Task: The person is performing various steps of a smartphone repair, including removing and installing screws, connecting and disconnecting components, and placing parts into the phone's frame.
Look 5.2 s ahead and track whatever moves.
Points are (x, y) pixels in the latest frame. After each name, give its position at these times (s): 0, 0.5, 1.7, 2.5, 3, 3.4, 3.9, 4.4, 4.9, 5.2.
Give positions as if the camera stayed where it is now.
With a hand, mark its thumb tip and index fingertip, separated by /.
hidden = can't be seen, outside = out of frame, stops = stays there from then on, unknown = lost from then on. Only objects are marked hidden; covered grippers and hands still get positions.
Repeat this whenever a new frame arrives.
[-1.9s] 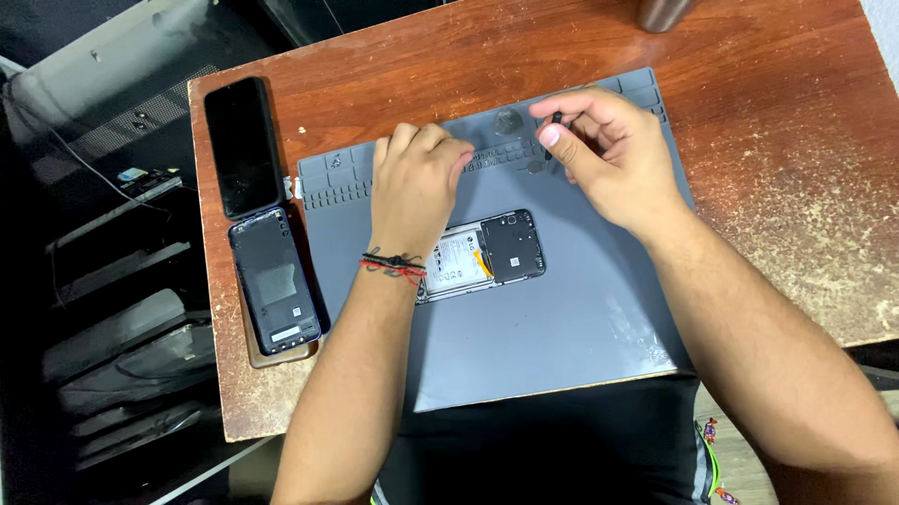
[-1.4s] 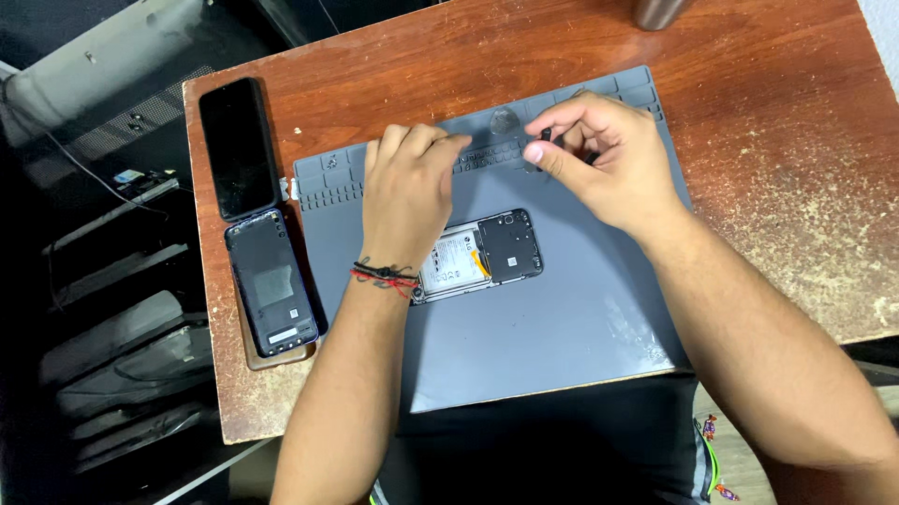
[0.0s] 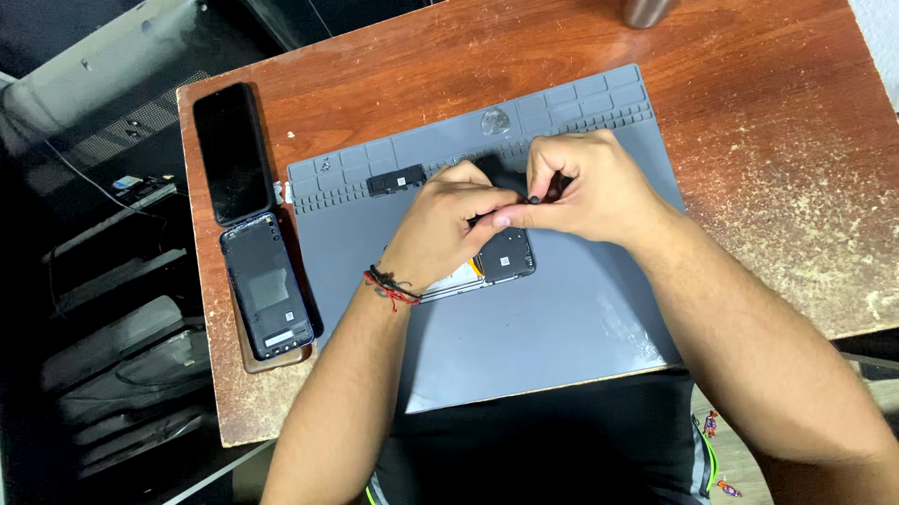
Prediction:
small black screwdriver: (530, 201) (515, 205) (497, 210) (497, 212) (564, 122) stops
left hand: (512, 213)/(521, 204) (510, 218)/(512, 212) (519, 225)/(508, 147) (520, 224)/(509, 146) (496, 218)/(512, 225) (495, 211)/(499, 235) (500, 215)/(510, 219) (505, 210)/(506, 209) (512, 216)/(505, 211) (465, 179)/(450, 172)
right hand: (496, 213)/(541, 199) (494, 218)/(521, 203) (509, 205)/(504, 209) (505, 203)/(501, 202) (569, 90)/(555, 92) (566, 88)/(555, 89) (567, 82)/(556, 83) stops

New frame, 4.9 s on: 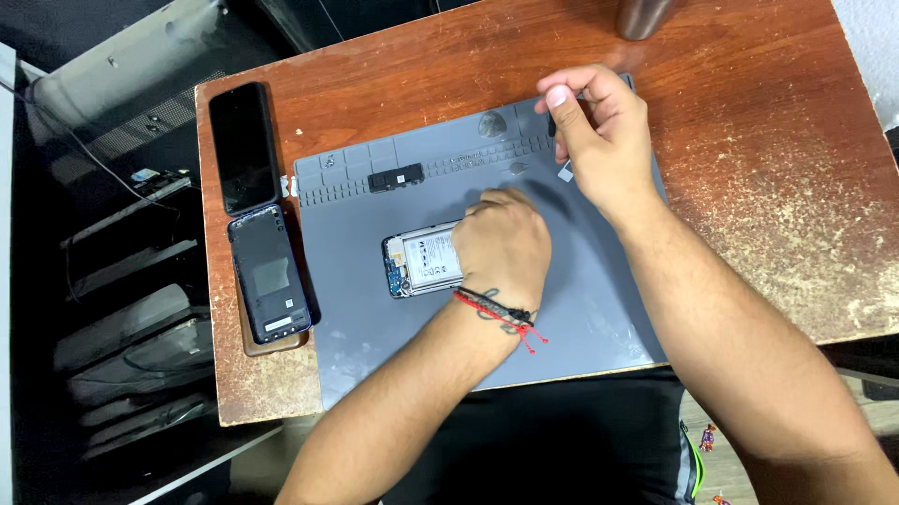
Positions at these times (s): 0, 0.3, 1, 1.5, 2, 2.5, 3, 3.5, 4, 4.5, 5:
small black screwdriver: (552, 122) (553, 120) (549, 124) (549, 125) (541, 128) (509, 202) (517, 208) (516, 208) (510, 210) (492, 217) (494, 218)
left hand: (506, 215)/(500, 210) (461, 177)/(447, 170) (434, 162)/(433, 173) (419, 163)/(451, 165) (450, 178)/(466, 160) (515, 217)/(499, 231) (505, 221)/(487, 238) (504, 219)/(484, 239) (503, 223)/(484, 239) (509, 237)/(503, 208) (516, 242)/(506, 146)
right hand: (553, 86)/(544, 88) (553, 86)/(544, 88) (547, 90)/(540, 92) (548, 92)/(540, 93) (519, 130)/(530, 125) (488, 211)/(520, 198) (487, 212)/(527, 208) (485, 212)/(526, 208) (484, 216)/(519, 210) (497, 219)/(499, 222) (501, 233)/(496, 220)

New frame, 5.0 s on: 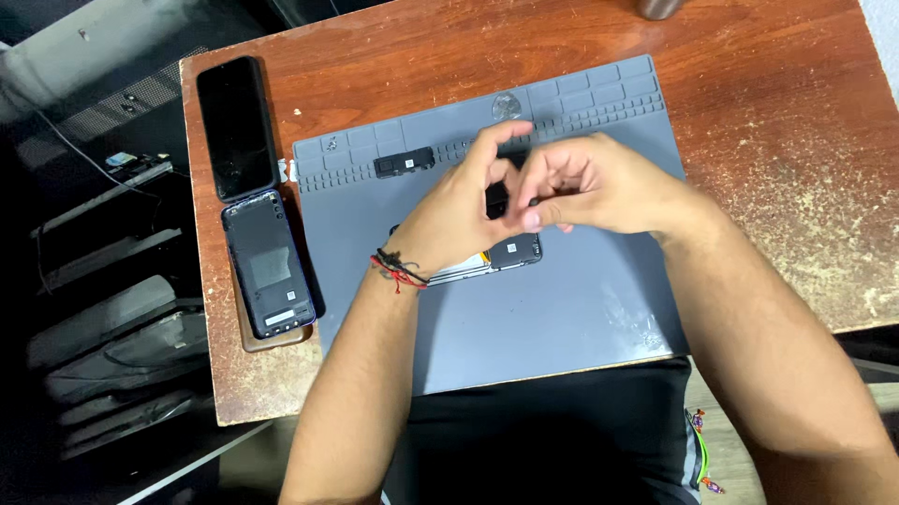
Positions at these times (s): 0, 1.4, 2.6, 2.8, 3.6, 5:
small black screwdriver: (514, 208) (490, 131) (442, 125) (436, 124) (531, 198) (514, 211)
left hand: (535, 233)/(528, 132) (499, 151)/(503, 118) (444, 136)/(438, 146) (438, 134)/(437, 144) (534, 215)/(543, 201) (529, 229)/(522, 218)
right hand: (522, 224)/(517, 209) (543, 188)/(541, 177) (560, 207)/(554, 219) (558, 205)/(551, 213) (532, 195)/(541, 181) (518, 212)/(521, 209)

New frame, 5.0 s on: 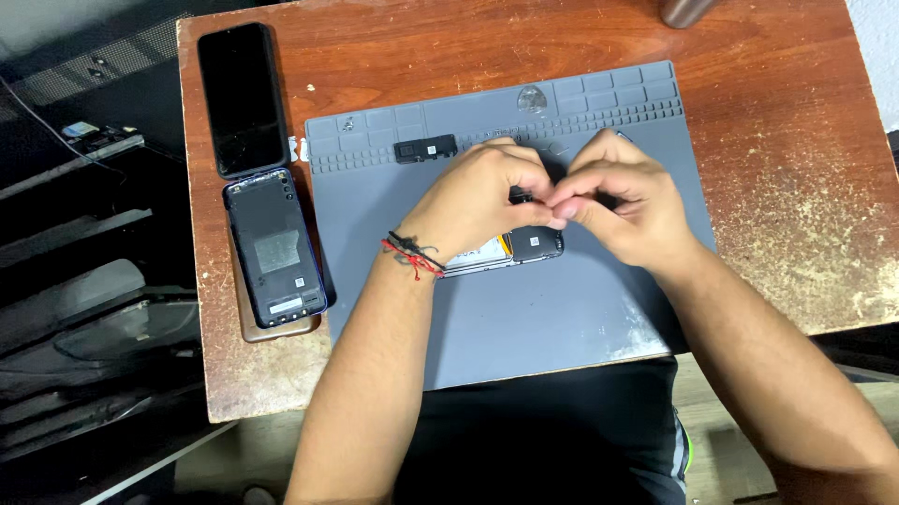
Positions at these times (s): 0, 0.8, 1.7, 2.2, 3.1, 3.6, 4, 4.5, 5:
small black screwdriver: (546, 203) (551, 199) (552, 198) (551, 200) (589, 179) (590, 175) (565, 194) stops
left hand: (558, 222)/(552, 212) (546, 220)/(557, 158) (553, 218)/(571, 147) (556, 224)/(567, 154) (549, 248)/(553, 171) (524, 270)/(523, 194) stops
right hand: (552, 204)/(554, 201) (557, 194)/(547, 192) (559, 192)/(547, 187) (558, 193)/(545, 192) (582, 166)/(583, 140) (582, 157)/(583, 137) (555, 197)/(568, 178) (556, 208)/(573, 189) (558, 203)/(576, 189)

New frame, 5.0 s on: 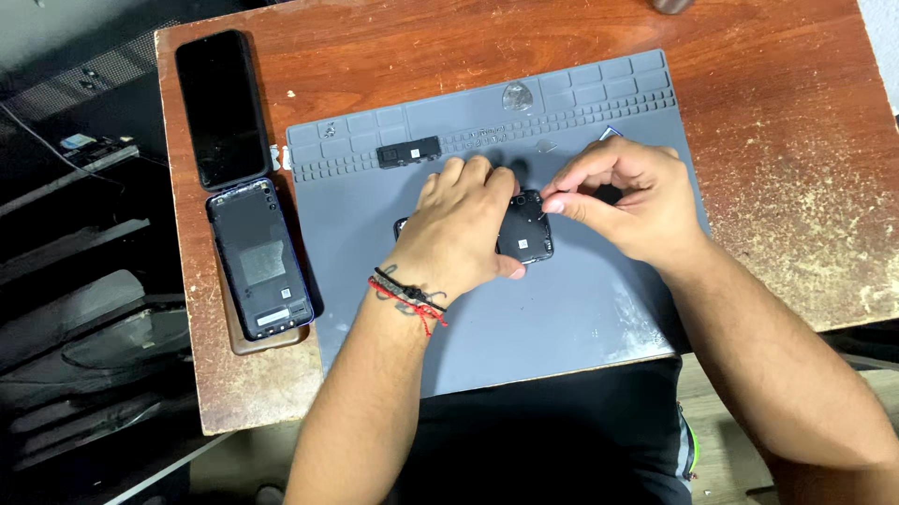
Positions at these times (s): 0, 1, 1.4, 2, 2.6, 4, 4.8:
small black screwdriver: (548, 199) (546, 201) (546, 200) (544, 208) (538, 218) (566, 179) (594, 155)
right hand: (542, 205)/(560, 190) (542, 206)/(560, 190) (543, 206)/(561, 191) (541, 212)/(554, 200) (537, 217)/(536, 206) (566, 167)/(570, 154) (591, 140)/(594, 120)

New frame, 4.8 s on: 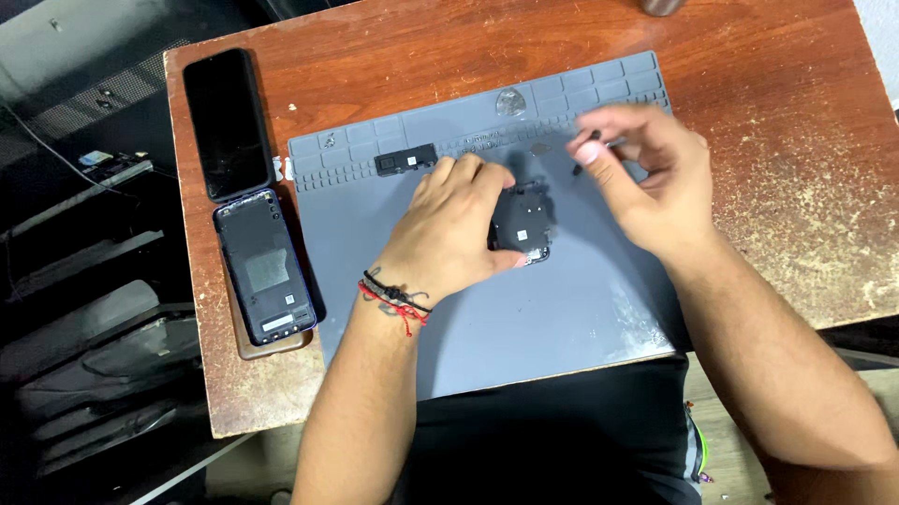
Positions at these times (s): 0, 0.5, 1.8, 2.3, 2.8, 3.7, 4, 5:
small black screwdriver: (584, 157) (584, 175) hidden (577, 234) stops
black plastic motherboard cover: (523, 220) (523, 194) (517, 199) (524, 181) (527, 157) (526, 163) (524, 162) (503, 156)
left hand: (512, 265)/(506, 188) (525, 239)/(512, 160) (520, 240)/(510, 172) (517, 198)/(522, 172) (506, 177)/(512, 174) (507, 163)/(511, 160) (508, 164)/(510, 163) (486, 146)/(497, 138)
right hand: (580, 143)/(582, 123) (558, 186)/(561, 157) (541, 187)/(531, 179) (536, 174)/(540, 171) (543, 173)/(554, 171) (557, 148)/(541, 174) (556, 169)/(538, 175) (575, 143)/(563, 135)

